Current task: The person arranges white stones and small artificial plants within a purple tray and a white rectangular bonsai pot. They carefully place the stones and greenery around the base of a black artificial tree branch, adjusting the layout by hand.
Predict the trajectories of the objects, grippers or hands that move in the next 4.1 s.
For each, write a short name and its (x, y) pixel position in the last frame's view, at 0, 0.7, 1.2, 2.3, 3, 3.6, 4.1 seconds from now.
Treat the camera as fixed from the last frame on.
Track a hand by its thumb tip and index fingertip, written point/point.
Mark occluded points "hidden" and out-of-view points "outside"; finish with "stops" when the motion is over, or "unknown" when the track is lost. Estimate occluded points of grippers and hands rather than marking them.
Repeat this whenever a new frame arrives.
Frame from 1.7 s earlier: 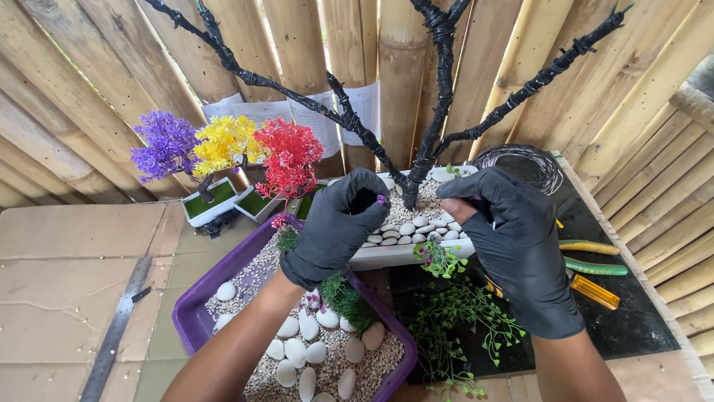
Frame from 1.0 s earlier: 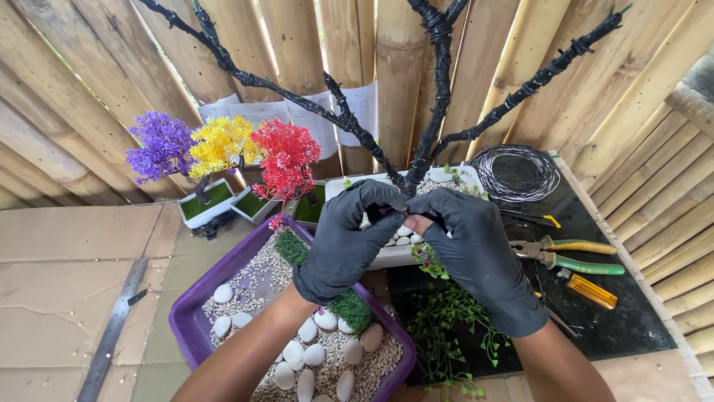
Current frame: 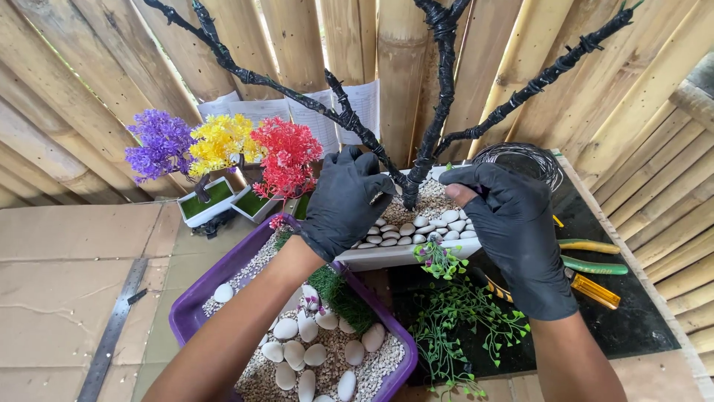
left hand: (387, 195)/(385, 190) (388, 198)/(389, 192) (396, 199)/(393, 190) (396, 205)/(389, 193) (406, 194)/(395, 185) (403, 198)/(400, 187) (398, 199)/(397, 188)
right hand: (447, 169)/(455, 161) (439, 182)/(446, 181) (443, 180)/(447, 179) (442, 188)/(447, 178) stops

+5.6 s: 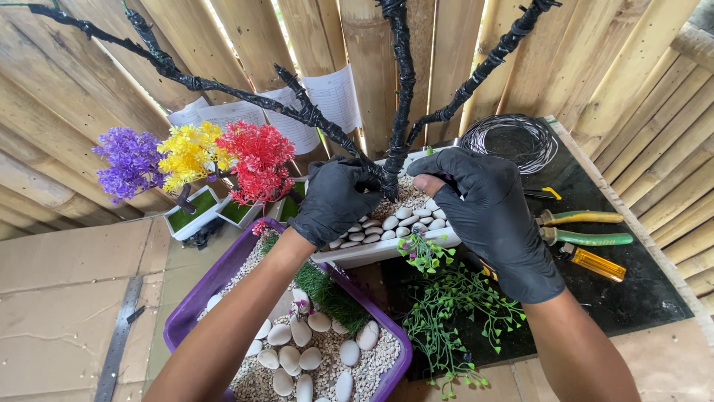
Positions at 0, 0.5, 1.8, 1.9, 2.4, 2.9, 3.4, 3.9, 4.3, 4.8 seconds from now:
left hand: (385, 193)/(384, 182) (387, 195)/(384, 181) (388, 195)/(382, 180) (387, 195)/(383, 182) (382, 193)/(378, 186) (385, 193)/(383, 183) (357, 185)/(353, 178) (401, 209)/(393, 193) (395, 210)/(393, 206) (383, 198)/(385, 195)
right hand: (404, 174)/(409, 168) (417, 163)/(410, 169) (422, 172)/(412, 171) (426, 179)/(414, 175) (405, 178)/(410, 168) (409, 173)/(415, 164) (416, 172)/(415, 168) (416, 174)/(405, 148) (404, 200)/(392, 165) (403, 193)/(397, 180)

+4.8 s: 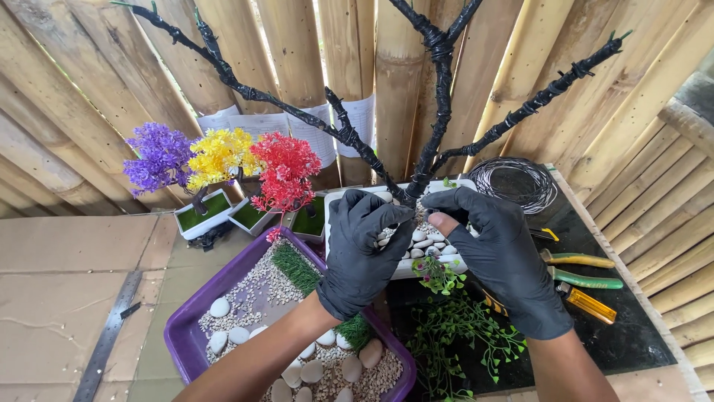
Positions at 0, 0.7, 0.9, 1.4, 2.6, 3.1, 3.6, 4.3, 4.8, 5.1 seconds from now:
left hand: (409, 218)/(413, 215) (415, 223)/(416, 223) (404, 212)/(402, 204) (375, 203)/(379, 182) (383, 208)/(391, 175) (380, 209)/(389, 176) (379, 211)/(389, 179) stops
right hand: (431, 215)/(425, 202) (431, 213)/(424, 210) (445, 203)/(449, 197) (435, 188)/(440, 179) (413, 194)/(423, 173) (413, 198)/(419, 177) (417, 204)/(419, 186) (411, 206)/(417, 188) stops

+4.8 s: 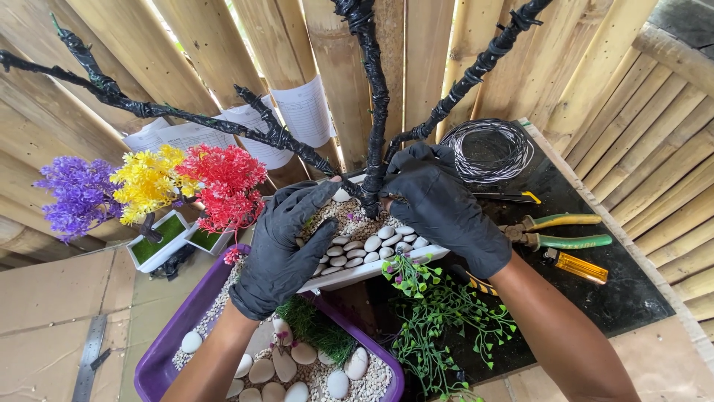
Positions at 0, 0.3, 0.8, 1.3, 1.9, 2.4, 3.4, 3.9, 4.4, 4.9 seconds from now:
left hand: (335, 220)/(337, 180) (338, 220)/(338, 179) (337, 219)/(337, 179) (339, 220)/(340, 179) (338, 220)/(338, 179) (339, 223)/(337, 180) (339, 223)/(338, 179) (338, 222)/(338, 179) (321, 252)/(320, 203) (279, 291)/(271, 282)
right hand: (367, 204)/(377, 175) (371, 201)/(376, 180) (368, 200)/(379, 176) (371, 207)/(378, 188) (377, 199)/(376, 176) (373, 199)/(376, 180) (376, 204)/(376, 186) (380, 203)/(379, 193) (438, 181)/(411, 171) (474, 155)/(462, 138)

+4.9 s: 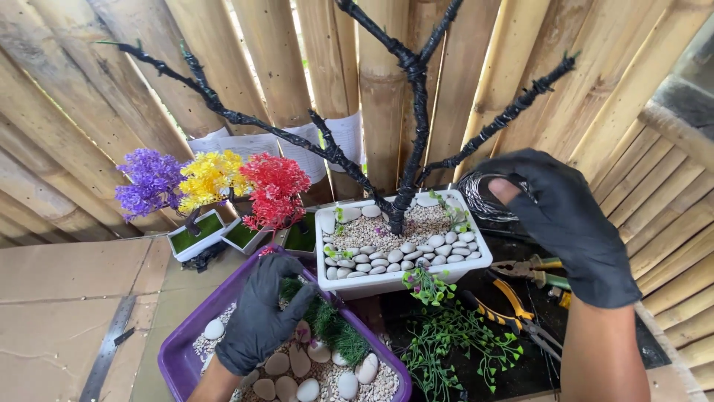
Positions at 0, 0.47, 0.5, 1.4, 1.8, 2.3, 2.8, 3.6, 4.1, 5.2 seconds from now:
green leafy sprig with purple buds: (428, 287) (428, 287) (428, 287) (428, 287) (428, 287) (421, 279) (431, 281) (431, 296) (419, 295) (407, 283)
left hand: (310, 284)/(303, 276) (321, 292)/(318, 261) (322, 292)/(317, 260) (312, 284)/(318, 255) (314, 286)/(312, 251) (314, 286)/(313, 255) (317, 289)/(308, 254) (316, 289)/(309, 255) (317, 289)/(309, 255) (385, 292)/(394, 252)
right hand: (493, 183)/(483, 170) (479, 259)/(486, 244) (478, 269)/(487, 247) (471, 275)/(490, 270) (418, 343)/(430, 264) (429, 293)/(420, 261) (426, 285)/(431, 263) (426, 306)/(433, 282) (443, 302)/(418, 275) (428, 291)/(407, 268)

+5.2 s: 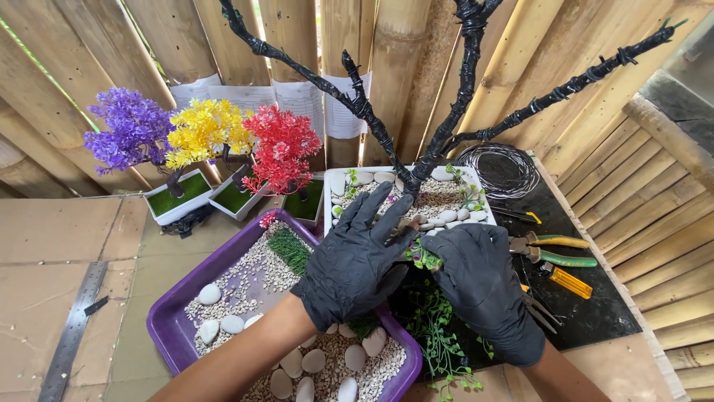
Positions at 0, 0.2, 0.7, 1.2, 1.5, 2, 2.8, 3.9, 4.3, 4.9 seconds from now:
right hand: (444, 264)/(427, 240) (443, 266)/(426, 242) (436, 270)/(430, 236) (438, 267)/(426, 237) (430, 267)/(426, 242) (433, 270)/(424, 243) (423, 265)/(430, 243) (420, 261)/(427, 242) (431, 255)/(431, 234) (419, 260)/(424, 242)

